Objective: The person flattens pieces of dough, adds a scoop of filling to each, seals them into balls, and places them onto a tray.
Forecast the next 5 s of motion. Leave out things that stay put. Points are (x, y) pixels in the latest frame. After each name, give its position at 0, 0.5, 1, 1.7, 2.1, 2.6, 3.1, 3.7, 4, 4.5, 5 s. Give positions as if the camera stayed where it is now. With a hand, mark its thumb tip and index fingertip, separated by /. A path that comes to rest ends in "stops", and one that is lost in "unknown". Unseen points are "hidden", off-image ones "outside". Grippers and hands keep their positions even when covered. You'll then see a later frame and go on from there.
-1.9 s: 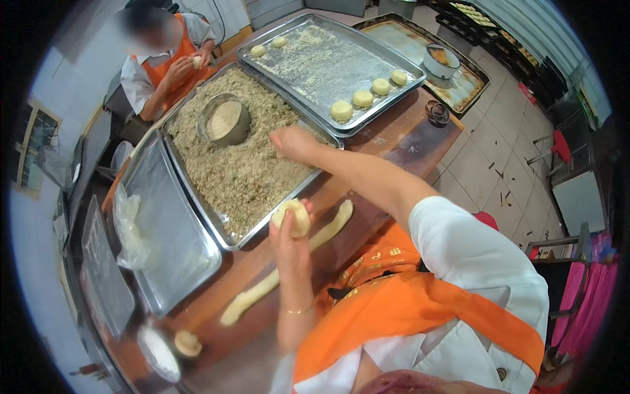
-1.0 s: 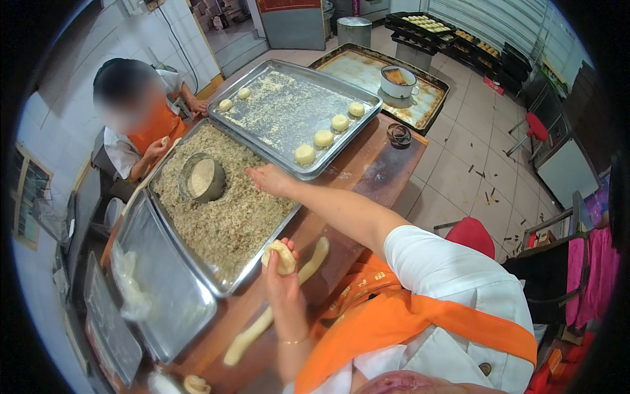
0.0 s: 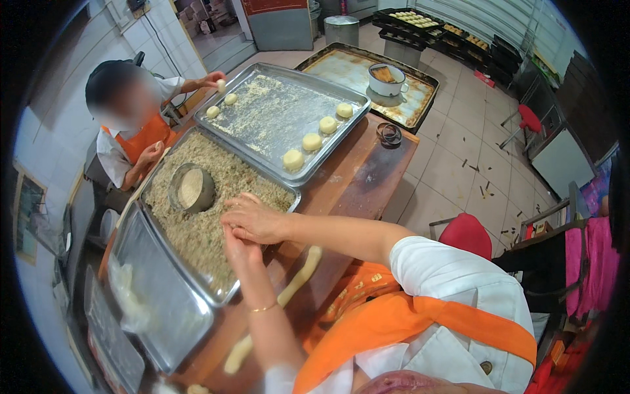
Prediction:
round filled dough ball: (244, 242) (229, 228) (230, 226) (226, 243) (235, 240) (241, 251) (251, 253) (266, 255) (271, 252) (287, 263) (290, 268)
left hand: (221, 220)/(231, 208) (226, 225)/(233, 218) (209, 222)/(218, 207) (213, 233)/(220, 224) (216, 234)/(221, 222) (222, 245)/(229, 236) (225, 250)/(230, 229) (247, 264)/(258, 243) (246, 264)/(263, 239) (258, 270)/(277, 243) (266, 269)/(282, 243)
right hand: (233, 231)/(225, 219) (241, 235)/(232, 227) (232, 222)/(227, 215) (229, 246)/(213, 230) (238, 248)/(214, 231) (242, 261)/(223, 250) (233, 262)/(224, 235) (255, 279)/(226, 248) (257, 278)/(236, 253) (269, 279)/(249, 269) (276, 276)/(254, 272)

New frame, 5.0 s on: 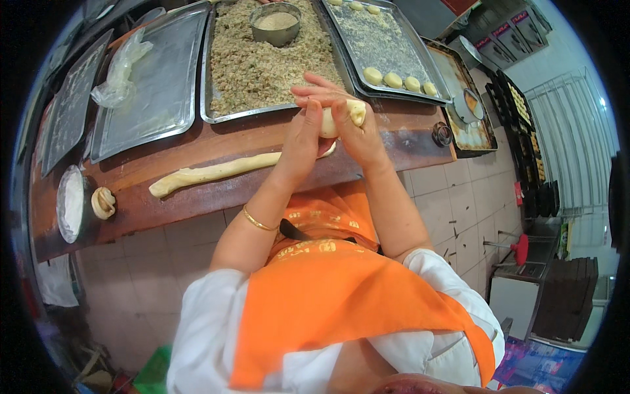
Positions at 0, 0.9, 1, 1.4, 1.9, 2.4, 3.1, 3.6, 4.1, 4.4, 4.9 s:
round filled dough ball: (335, 119) (338, 121) (338, 119) (340, 120) (345, 121) (329, 120) (318, 121) (340, 139) (358, 146) stops
small dough scrap: hidden hidden hidden hidden hidden (358, 107) (348, 113) (364, 126) (375, 136) (379, 140) (379, 140)
left hand: (315, 102)/(335, 104) (327, 109)/(337, 107) (335, 113)/(338, 109) (324, 107)/(342, 111) (333, 111)/(344, 119) (320, 104)/(330, 105) (301, 101)/(323, 107) (339, 114)/(351, 120) (358, 149)/(362, 131) (378, 132)/(377, 117) (370, 135)/(374, 115)
right hand: (334, 105)/(303, 94) (355, 92)/(303, 92) (359, 92)/(308, 91) (363, 93)/(313, 93) (375, 86)/(314, 96) (334, 105)/(339, 107) (336, 117)/(339, 111) (356, 135)/(352, 125) (381, 144)/(378, 128) (401, 146)/(404, 132) (399, 157)/(398, 149)

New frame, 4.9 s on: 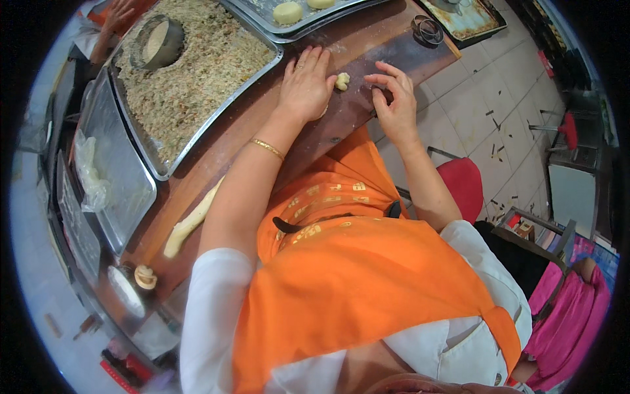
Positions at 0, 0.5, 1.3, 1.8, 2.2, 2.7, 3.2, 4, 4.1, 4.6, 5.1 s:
round filled dough ball: (319, 101) (319, 100) (289, 93) outside (252, 1) stops
pale dough piece: hidden hidden hidden hidden hidden hidden (275, 135) (304, 124) (297, 125) (312, 130) (304, 135)
small dough scrap: (342, 81) (342, 81) (342, 81) (342, 81) (342, 81) (342, 81) (342, 81) (312, 103) hidden hidden hidden
left hand: (333, 75)/(325, 50) (326, 108)/(316, 76) (289, 97)/(291, 83) (231, 154)/(227, 135) (269, 165)/(255, 149) (268, 150)/(263, 139) (263, 146)/(253, 128) (287, 120)/(286, 111) (282, 123)/(283, 113) (318, 99)/(307, 69) (326, 91)/(319, 59)
right hand: (377, 89)/(371, 80) (364, 100)/(354, 90) (296, 101)/(277, 70) (266, 5)/outside (266, 78)/(262, 70) (271, 147)/(262, 131) (266, 140)/(265, 140) (322, 102)/(314, 91) (304, 119)/(296, 110) (330, 85)/(319, 74) (358, 93)/(347, 82)

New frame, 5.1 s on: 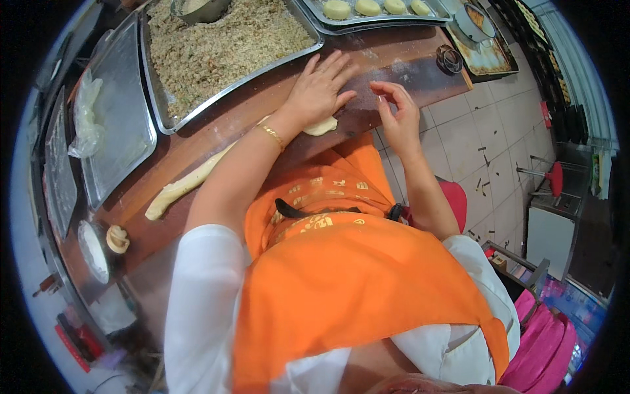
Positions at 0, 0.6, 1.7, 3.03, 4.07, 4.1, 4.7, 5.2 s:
pale dough piece: (320, 125) (318, 120) (288, 117) (329, 125) (306, 115) (300, 114) (250, 127) (254, 149)
left hand: (351, 89)/(352, 59) (311, 99)/(309, 86) (272, 130)/(269, 122) (342, 93)/(338, 67) (288, 111)/(297, 96) (282, 111)/(293, 92) (228, 119)/(249, 103) (234, 140)/(249, 122)
right hand: (382, 98)/(375, 85) (375, 108)/(372, 103) (285, 117)/(281, 114) (375, 100)/(370, 86) (272, 46)/(269, 23) (267, 48)/(264, 23) (287, 29)/(293, 26) (273, 3)/(273, 16)

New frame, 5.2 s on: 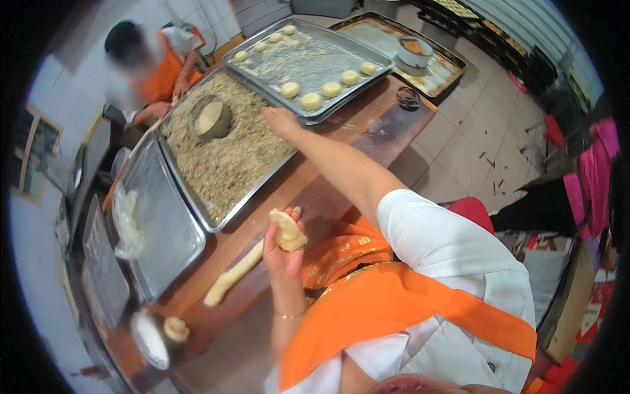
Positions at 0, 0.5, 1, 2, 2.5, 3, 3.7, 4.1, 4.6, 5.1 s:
pale dough piece: (287, 230) (290, 210) (265, 183) (238, 146) (236, 151) (243, 156) (242, 158) (245, 149) (257, 178) (253, 177)
left hand: (270, 226)/(277, 210) (274, 200)/(279, 189) (250, 173)/(256, 166) (237, 145)/(240, 140) (219, 153)/(233, 144) (220, 151)/(231, 144) (223, 156)/(232, 150) (220, 155)/(234, 142) (234, 169)/(245, 156) (233, 184)/(247, 162)
right hand: (260, 112)/(264, 122) (258, 107)/(260, 124) (264, 101)/(262, 116) (248, 152)/(243, 143) (243, 156)/(237, 151) (242, 153)/(230, 141) (242, 156)/(228, 131) (243, 152)/(229, 139) (260, 199)/(233, 165) (244, 200)/(229, 168)

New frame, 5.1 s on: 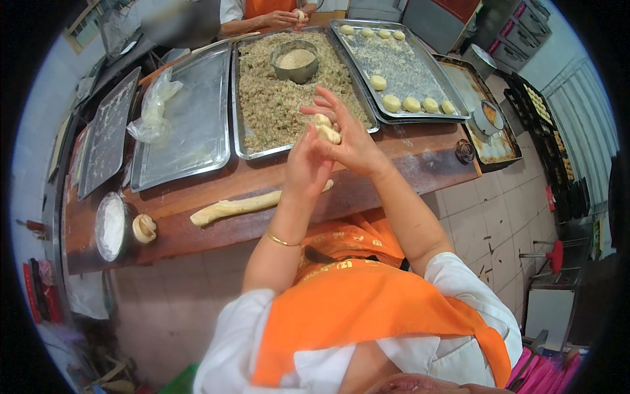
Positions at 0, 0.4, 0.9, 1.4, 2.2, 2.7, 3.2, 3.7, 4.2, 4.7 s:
pale dough piece: (326, 129) (337, 131) (341, 137) (351, 147) (344, 152) (347, 149) (344, 153) (340, 153) (336, 155) (323, 156)
left hand: (303, 124)/(325, 114) (310, 126)/(336, 123) (317, 131)/(339, 126) (328, 134)/(351, 141) (323, 134)/(351, 145) (330, 137)/(351, 147) (339, 147)/(346, 146) (325, 144)/(342, 142) (325, 143)/(341, 147) (305, 140)/(323, 139)
right hand: (314, 141)/(310, 108) (316, 141)/(312, 119) (323, 139)/(313, 129) (342, 134)/(314, 126) (357, 114)/(316, 124) (365, 111)/(317, 123) (354, 119)/(312, 132) (354, 119)/(313, 136) (341, 125)/(310, 127) (335, 148)/(339, 144)

